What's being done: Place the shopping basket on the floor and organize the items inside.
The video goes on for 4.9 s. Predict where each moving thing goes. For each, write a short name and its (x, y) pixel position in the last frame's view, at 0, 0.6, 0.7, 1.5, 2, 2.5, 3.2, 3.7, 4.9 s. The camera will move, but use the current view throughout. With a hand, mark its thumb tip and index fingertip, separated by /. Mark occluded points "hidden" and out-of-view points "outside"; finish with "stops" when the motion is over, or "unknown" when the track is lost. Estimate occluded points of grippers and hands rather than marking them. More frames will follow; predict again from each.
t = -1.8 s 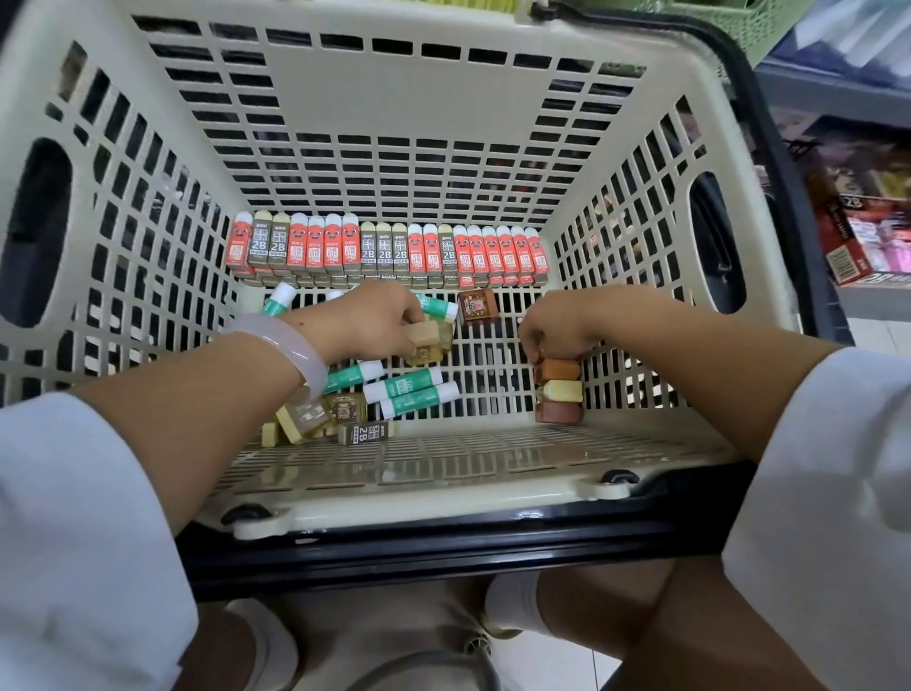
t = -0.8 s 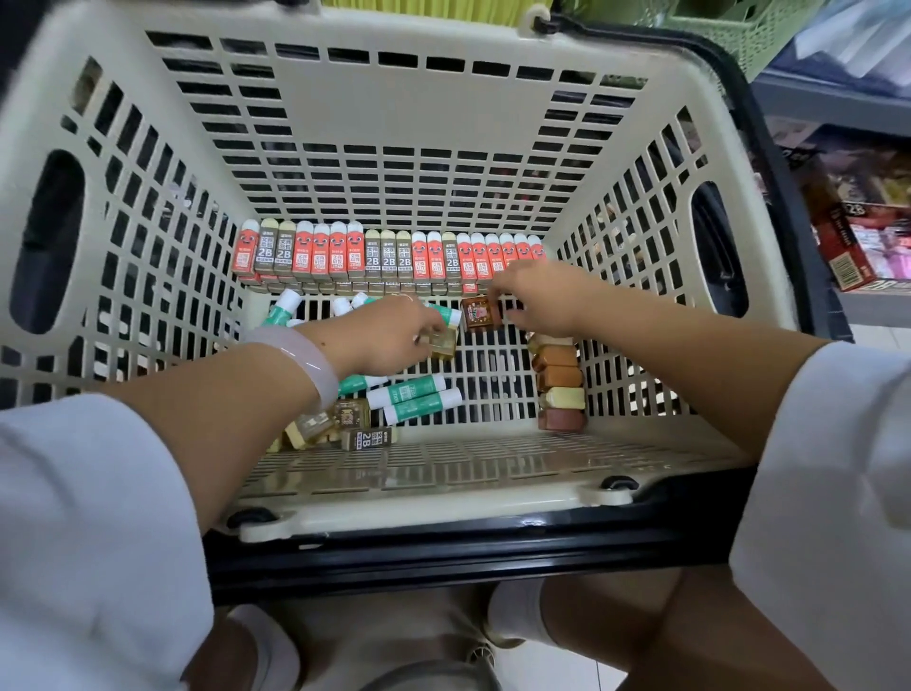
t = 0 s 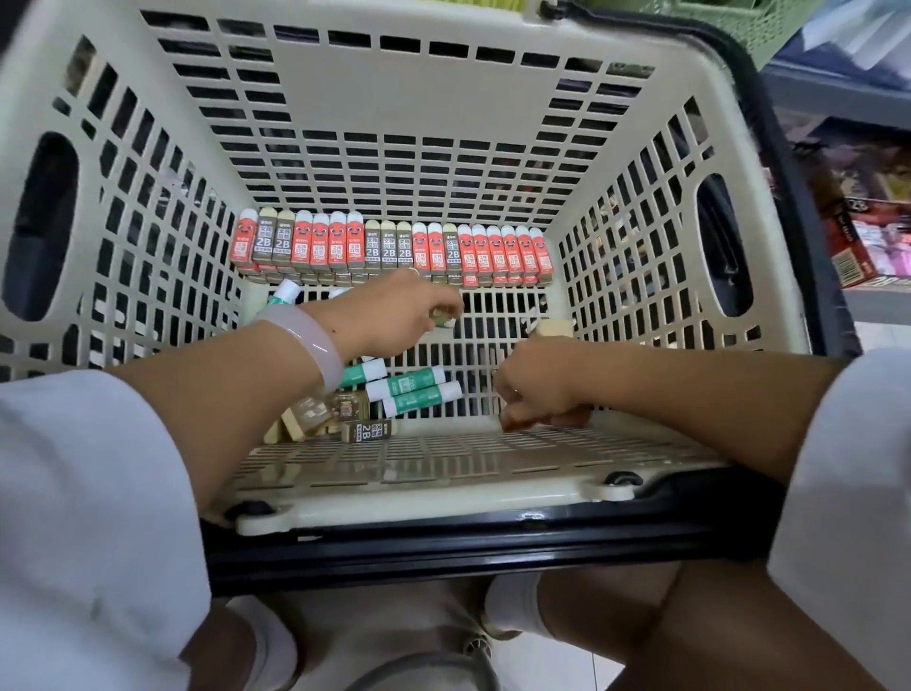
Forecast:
beige sharpener: (443, 313) (465, 332) (485, 370) (526, 396) stops
yellow sharpener: (306, 416) (306, 416) (306, 416) (293, 419) (396, 325) (451, 321) (524, 379) stops
beige sharpener: (349, 406) (349, 406) (349, 406) (349, 406) (349, 406) (349, 406) (383, 362) (492, 332) (523, 353)
beige sharpener: hidden hidden hidden hidden (305, 418) (305, 418) (305, 418) (305, 418) (493, 311)
left hand: (437, 317)/(458, 312) (427, 323)/(425, 302) (396, 361)/(400, 357) (282, 428)/(337, 396) (401, 329)/(396, 341) (394, 344)/(366, 381) (383, 360)/(380, 352) (346, 383)/(322, 393) (327, 345)/(348, 317)
right hand: (495, 412)/(519, 402) (457, 343)/(437, 313) (479, 375)/(460, 352) (471, 386)/(464, 380) (420, 354)/(397, 296) (442, 329)/(441, 303) (447, 363)/(422, 315) (475, 330)/(481, 322) (483, 316)/(476, 295)

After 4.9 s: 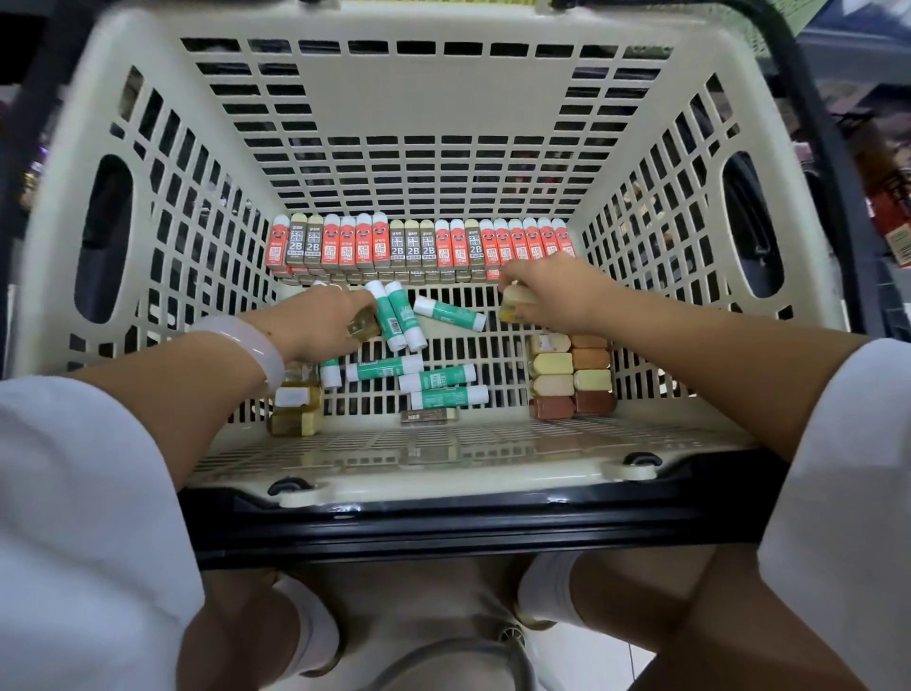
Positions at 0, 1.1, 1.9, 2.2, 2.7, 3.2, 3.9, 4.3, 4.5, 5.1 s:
sharpener with white label: (363, 325) (494, 358) (509, 409) stops
yellow sharpener: hidden hidden (349, 349) (423, 328) (481, 352) (512, 394) (509, 387) stops
yellow sharpener: hidden hidden (293, 370) (293, 370) (293, 370) (288, 373) (444, 337) (489, 341) (507, 368) (510, 366)
yellow sharpener: (295, 398) (295, 398) (295, 398) (295, 398) (295, 398) (295, 398) (295, 398) (294, 396) (303, 400) (434, 320)
left hand: (358, 340)/(377, 313) (366, 343)/(348, 346) (382, 340)/(367, 321) (430, 301)/(424, 323) (316, 342)/(288, 356) (305, 370)/(295, 362) (428, 331)/(429, 300) (313, 410)/(311, 390) (301, 422)/(311, 388) (427, 339)/(431, 317)
right hand: (508, 308)/(501, 287) (477, 362)/(475, 343) (441, 348)/(426, 326) (433, 349)/(428, 300) (483, 353)/(484, 331) (479, 390)/(472, 384) (432, 348)/(405, 289) (484, 344)/(488, 327) (503, 350)/(511, 358) (438, 336)/(429, 319)

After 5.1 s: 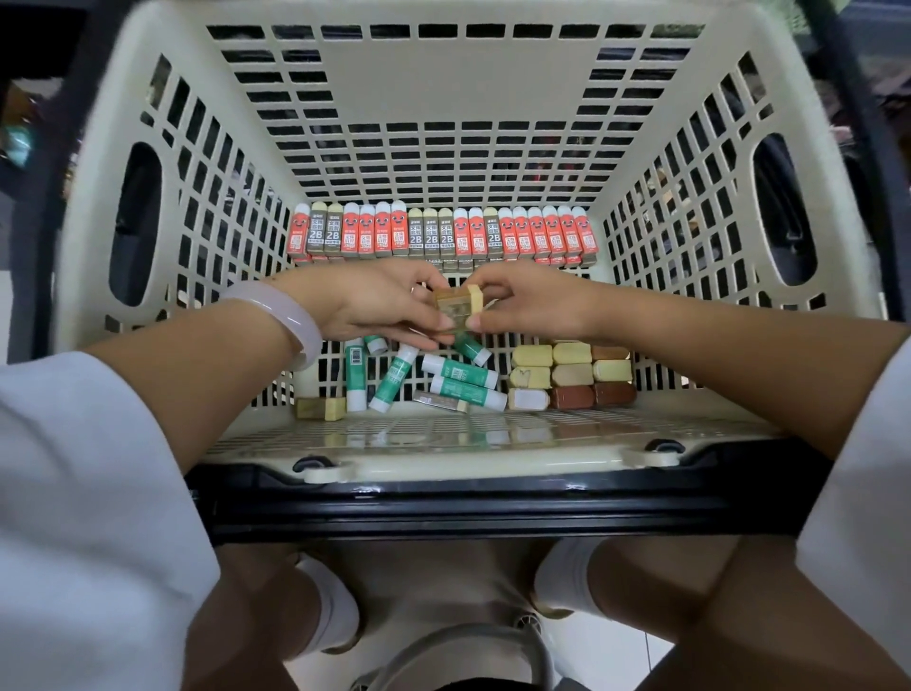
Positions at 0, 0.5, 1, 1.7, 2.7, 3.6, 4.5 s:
yellow sharpener: (458, 306) (524, 337) stops
yellow sharpener: (320, 409) (316, 406) (445, 305) (525, 311) hidden hidden hidden
grey 2B lead case: (441, 402) (441, 402) (441, 402) (441, 402) (438, 399) (426, 227) (424, 231)
green glue stick: (407, 305) (407, 305) (407, 305) (407, 305) (407, 305) (407, 305) (382, 304)
left hand: (450, 327)/(453, 305) (350, 419)/(324, 410) (464, 270)/(458, 319) (469, 326)/(463, 331) (398, 295)/(400, 300) (334, 299)/(341, 297) (374, 323)/(386, 327)
right hand: (460, 323)/(452, 306) (512, 335)/(517, 321) (460, 310)/(434, 269) (501, 301)/(488, 294) (451, 385)/(427, 383) (441, 232)/(445, 227) (409, 315)/(398, 327)

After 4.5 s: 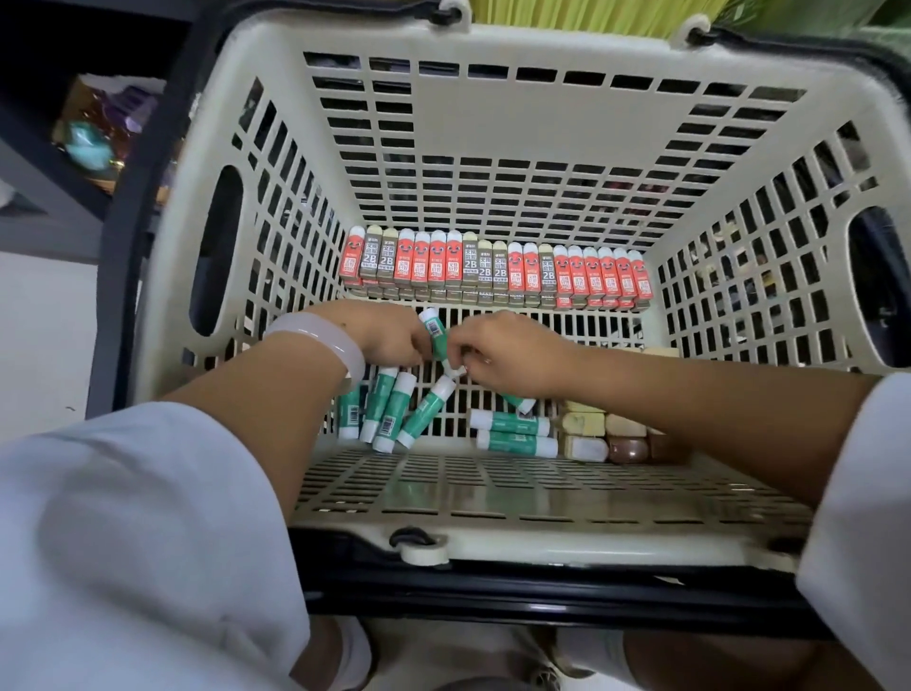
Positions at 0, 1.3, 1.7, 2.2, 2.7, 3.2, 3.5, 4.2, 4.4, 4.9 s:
green glue stick: (438, 339) (411, 411) stops
green glue stick: (518, 402) (518, 402) (510, 351) (520, 391) (482, 411) (478, 430) (475, 420) (447, 408) stops
green glue stick: (510, 423) (510, 423) (510, 423) (510, 423) (510, 423) (501, 422) (496, 422) (486, 421) (483, 419) (465, 411)
green glue stick: (517, 445) (517, 445) (517, 445) (517, 445) (517, 445) (517, 445) (517, 445) (513, 431) (501, 425) (485, 417)
left hand: (425, 355)/(433, 358) (429, 383)/(433, 370) (452, 404)/(478, 378) (424, 364)/(426, 360) (413, 411)/(432, 361) (417, 405)/(420, 378) (421, 374)/(423, 370) (418, 351)/(417, 354) (409, 366)/(427, 363) (425, 361)/(448, 358)
right hand: (465, 352)/(451, 362) (492, 361)/(493, 350) (533, 350)/(495, 319) (499, 362)/(514, 343) (472, 391)/(461, 368) (454, 419)/(454, 378) (456, 415)/(454, 382) (505, 384)/(517, 398) (493, 374)/(490, 381) (483, 367)/(464, 363)

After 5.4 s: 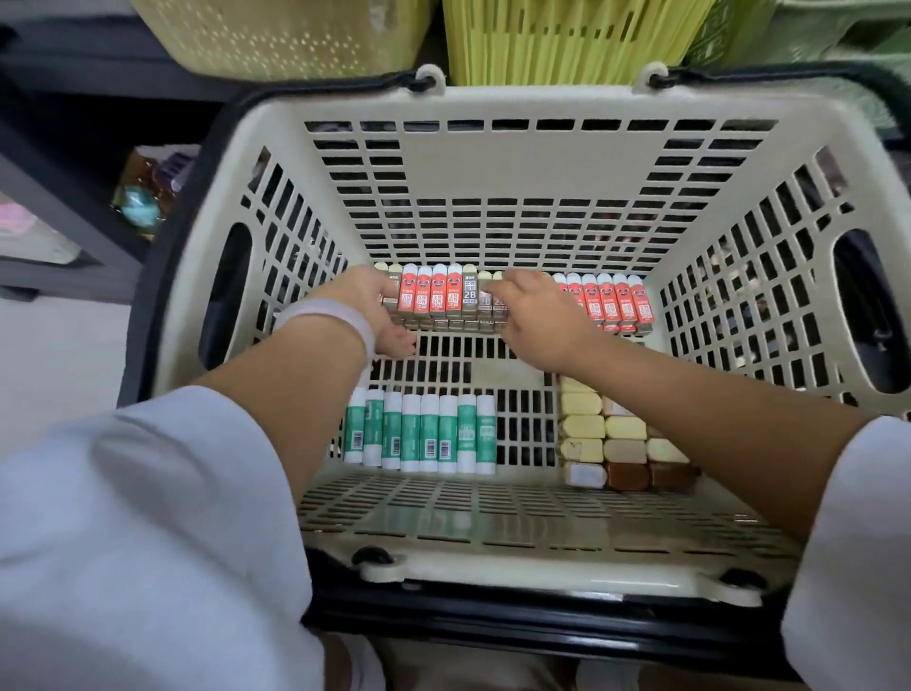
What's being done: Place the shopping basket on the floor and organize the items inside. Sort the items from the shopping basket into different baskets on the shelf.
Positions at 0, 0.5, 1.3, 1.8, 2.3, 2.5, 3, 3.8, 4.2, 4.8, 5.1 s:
white shopping basket: (505, 342) (505, 342) (505, 342) (505, 342) (661, 335) (663, 320) (830, 330) (818, 293) stops
beige perforated basket: (285, 36) (285, 36) (285, 36) (285, 36) (285, 36) (285, 36) (285, 36) (285, 36) (285, 36) outside outside
bunch of pencil lead cases: (387, 286) (386, 289) (387, 281) (361, 231) (151, 165) (173, 195) (319, 202) (372, 91) outside outside outside
left hand: (418, 306)/(394, 297) (375, 275)/(389, 278) (398, 297)/(343, 275) (330, 212)/(349, 234) outside/(105, 136) (31, 145)/(144, 183) (227, 147)/(302, 196) (342, 41)/(390, 62) outside outside outside
right hand: (512, 318)/(484, 276) (528, 352)/(491, 300) (523, 366)/(496, 300) (505, 334)/(480, 282) (198, 301)/(286, 266) (228, 318)/(301, 264) (480, 326)/(521, 273) (370, 68)/(358, 8) outside outside (310, 38)/outside

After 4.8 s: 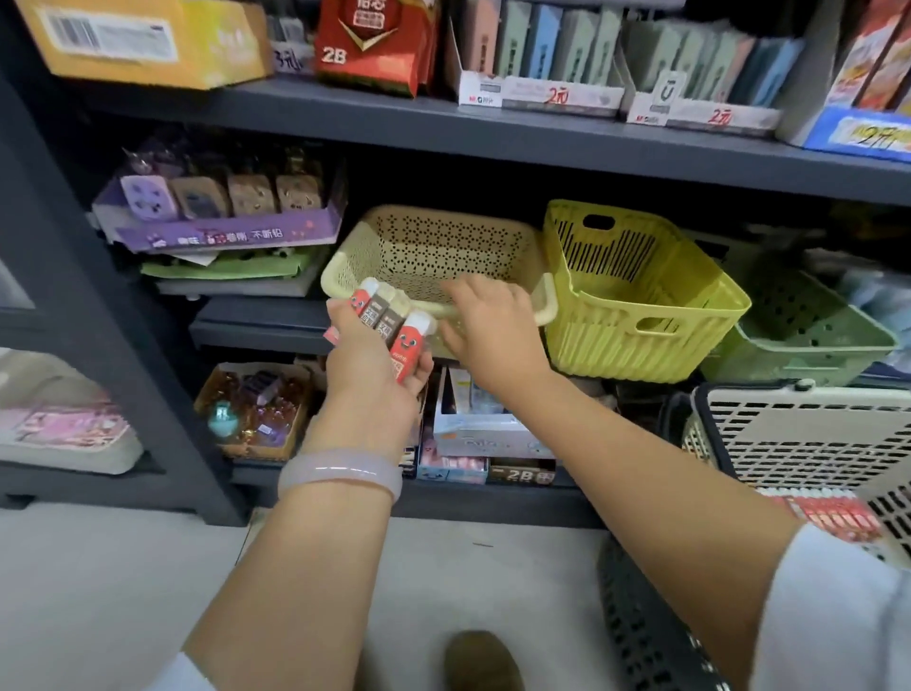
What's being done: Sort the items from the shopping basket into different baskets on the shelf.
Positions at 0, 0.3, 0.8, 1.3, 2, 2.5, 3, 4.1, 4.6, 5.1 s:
beige perforated basket: (441, 271) (444, 282) (459, 298) (462, 314) stops
bunch of pencil lead cases: (384, 325) (311, 285) (366, 250) (348, 238) (294, 284) (296, 255) (301, 251) (309, 252) stops
red lead case: hidden hidden hidden (368, 257) (421, 284) (389, 307) (371, 283) stops
grey 2B lead case: hidden hidden hidden hidden (312, 293) (314, 265) (318, 259) (376, 323) stops
grey 2B lead case: hidden hidden hidden hidden hidden hidden hidden (323, 261) (322, 260) (410, 315)
left hand: (340, 287)/(398, 309) (263, 247)/(323, 264) (321, 210)/(383, 236) (308, 204)/(360, 220) (251, 257)/(301, 269) (255, 222)/(300, 239) (262, 219)/(309, 238) (272, 221)/(312, 245) stops
right hand: (445, 312)/(441, 276) (483, 348)/(454, 320) (456, 373)/(443, 343) (359, 238)/(378, 231) (421, 263)/(423, 265) (387, 287)/(390, 292) (333, 243)/(335, 251) (387, 320)/(385, 318) (316, 247)/(329, 238) (410, 297)/(410, 300)

